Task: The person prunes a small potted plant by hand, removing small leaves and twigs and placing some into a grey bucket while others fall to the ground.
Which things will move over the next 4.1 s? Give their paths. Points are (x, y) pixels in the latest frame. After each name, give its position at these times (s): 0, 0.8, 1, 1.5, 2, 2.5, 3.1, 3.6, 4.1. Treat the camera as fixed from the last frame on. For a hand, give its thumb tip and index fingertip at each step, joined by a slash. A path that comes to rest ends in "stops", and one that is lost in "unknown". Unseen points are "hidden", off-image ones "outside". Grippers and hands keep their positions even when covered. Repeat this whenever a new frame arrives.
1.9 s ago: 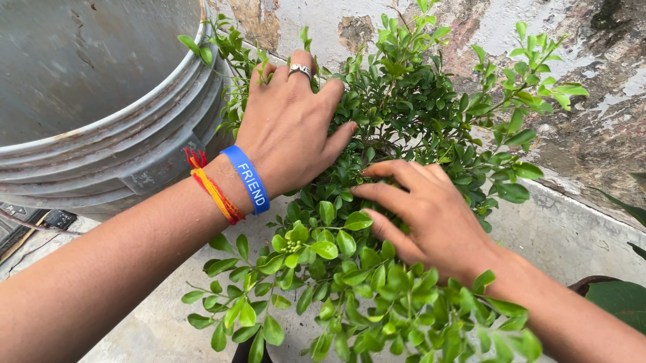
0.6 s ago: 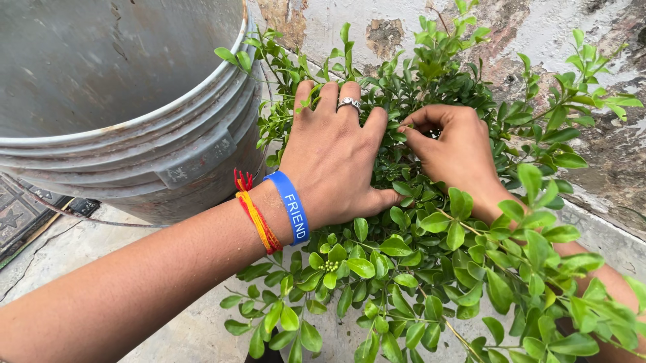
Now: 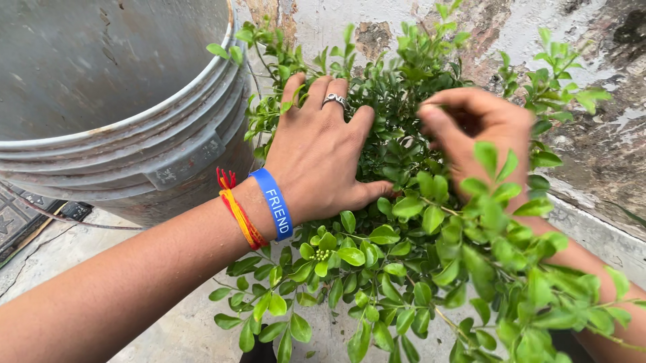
small leafy green potted plant: (394, 187) (391, 170) (394, 165) (393, 160) (388, 154) (407, 129) (405, 118) stops
left hand: (386, 190)/(358, 122) (350, 104)/(352, 66) (356, 119)/(361, 61) (367, 129)/(374, 74) outside (393, 201)/(434, 180) (400, 221)/(453, 135) (393, 215)/(419, 140) (388, 190)/(382, 166)
right hand: (425, 106)/(424, 100) outside outside/(345, 357) (443, 276)/(409, 245) (469, 184)/(461, 170) (566, 138)/(568, 107) (464, 190)/(481, 121) (540, 149)/(534, 138) (414, 238)/(392, 185)

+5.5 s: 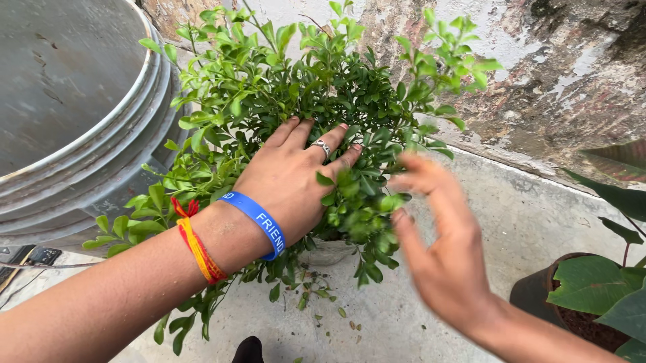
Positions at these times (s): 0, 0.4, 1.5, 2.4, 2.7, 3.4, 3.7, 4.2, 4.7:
small leafy green potted plant: (318, 131) (323, 132) (322, 133) (318, 138) (315, 138) (317, 145) stops
left hand: (319, 189)/(358, 145) (317, 192)/(360, 149) (325, 190)/(353, 131) (320, 194)/(350, 133) (315, 193)/(350, 135) (315, 195)/(352, 136) (316, 196)/(351, 137) (313, 193)/(340, 148) (315, 189)/(351, 151)
right hand: (398, 213)/(395, 187) (401, 184)/(413, 144) (371, 168)/(369, 158) (369, 255)/(371, 254) outside/(300, 359) (337, 337)/(319, 329) (334, 323)/(318, 315) (369, 243)/(353, 225) (407, 203)/(396, 188)

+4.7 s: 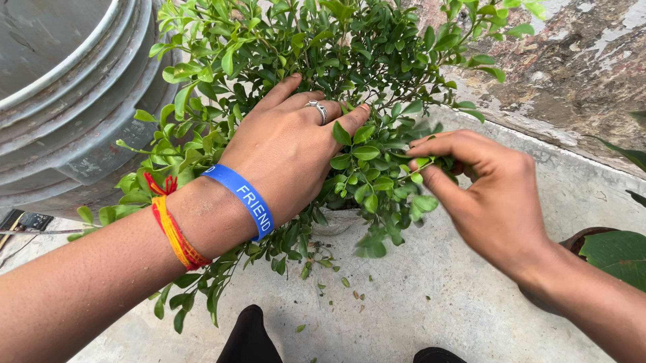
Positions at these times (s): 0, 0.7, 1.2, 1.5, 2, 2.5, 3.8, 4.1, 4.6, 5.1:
small leafy green potted plant: (328, 101) (322, 98) (322, 96) (324, 95) (342, 124) (340, 129) (356, 96) (354, 99) (352, 108) (349, 113)
left hand: (322, 151)/(365, 106) (322, 148)/(365, 107) (320, 150)/(364, 111) (325, 145)/(359, 112) (290, 243)/(323, 111) (302, 148)/(325, 94) (326, 215)/(332, 86) (304, 185)/(310, 102) (287, 191)/(289, 161) (252, 270)/(290, 204)
right hand: (425, 169)/(413, 152) (393, 194)/(402, 131) (419, 189)/(399, 172) (432, 172)/(416, 154) (423, 160)/(418, 117) (364, 223)/(349, 130) (472, 102)/(476, 91) (485, 106)/(485, 81) (524, 138)/(529, 111) (354, 216)/(345, 200)

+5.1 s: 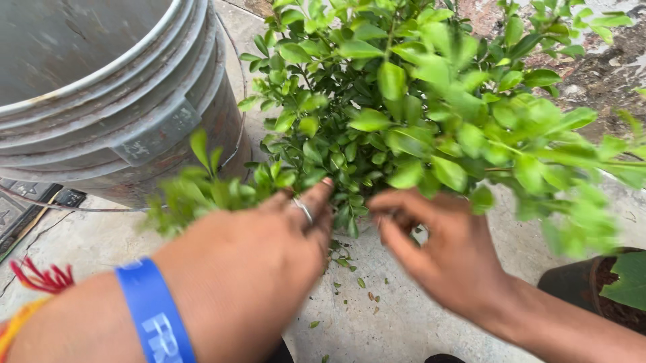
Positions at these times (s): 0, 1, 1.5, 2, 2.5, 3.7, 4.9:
small leafy green potted plant: (389, 116) (393, 126) (396, 134) (396, 134) (392, 138) (397, 133) (401, 118)
left hand: (280, 264)/(320, 202) (333, 224)/(341, 189) (333, 222)/(397, 197) (332, 222)/(353, 178) (362, 238)/(348, 175) (356, 241)/(356, 192) (374, 221)/(365, 177)
right hand: (382, 220)/(373, 203) (368, 281)/(342, 239) (387, 261)/(367, 231) (378, 283)/(346, 253) (383, 295)/(350, 269) (358, 216)/(366, 213) (408, 259)/(405, 249)

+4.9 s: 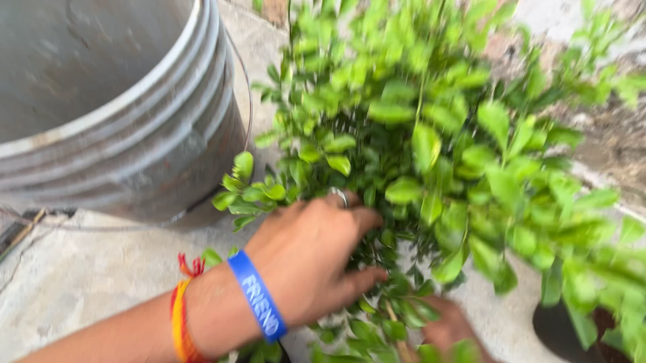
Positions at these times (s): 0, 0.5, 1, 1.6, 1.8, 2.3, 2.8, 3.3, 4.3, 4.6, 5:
small leafy green potted plant: (409, 161) (462, 159) (391, 167) (387, 137) (375, 123) (375, 143) (396, 154) (390, 149) (388, 132) stops
left hand: (380, 278)/(372, 227) (620, 7)/outside (586, 72)/(565, 49) (428, 123)/(423, 96) (420, 126)/(409, 114) (428, 171)/(424, 113) (416, 221)/(403, 165) (422, 230)/(403, 157) (431, 216)/(409, 150) (430, 203)/(413, 166) (420, 185)/(412, 149)
right hand: (410, 299)/(407, 288) (531, 231)/(524, 195) (478, 125)/(487, 96) (366, 229)/(382, 161) (372, 229)/(381, 175) (430, 249)/(433, 223) (520, 115)/(525, 69) (471, 62)/(480, 25) (427, 94)/(425, 86) (407, 103)/(418, 90) (412, 105)/(414, 100)

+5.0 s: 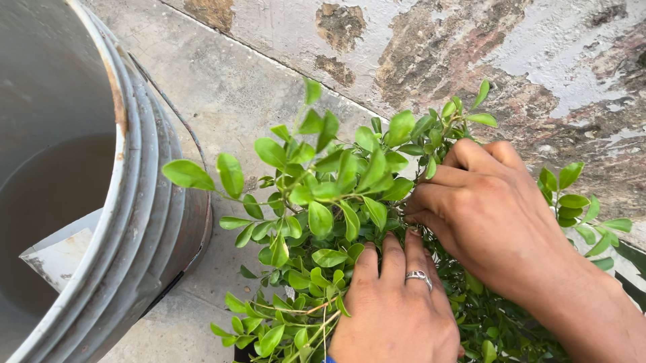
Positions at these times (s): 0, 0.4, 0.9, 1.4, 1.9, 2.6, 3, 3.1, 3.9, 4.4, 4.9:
small leafy green potted plant: (394, 237) (395, 232) (395, 231) (400, 244) (396, 257) (403, 251) (430, 249) (427, 260) (452, 237) (443, 232) (439, 228)
left hand: (429, 304)/(415, 251) (423, 295)/(411, 247) (424, 299)/(411, 250) (446, 308)/(431, 257) (455, 292)/(469, 232) (479, 320)/(478, 289) (365, 286)/(297, 176) (363, 294)/(305, 183) (394, 298)/(336, 209) (455, 354)/(352, 241) (461, 334)/(365, 223)
right hand: (419, 219)/(419, 210) (517, 139)/(514, 128) (511, 96)/(506, 79) (472, 200)/(461, 181) (485, 295)/(478, 263) (491, 249)/(478, 213) (493, 271)/(496, 178) (485, 299)/(490, 191) (532, 211)/(538, 186) unknown

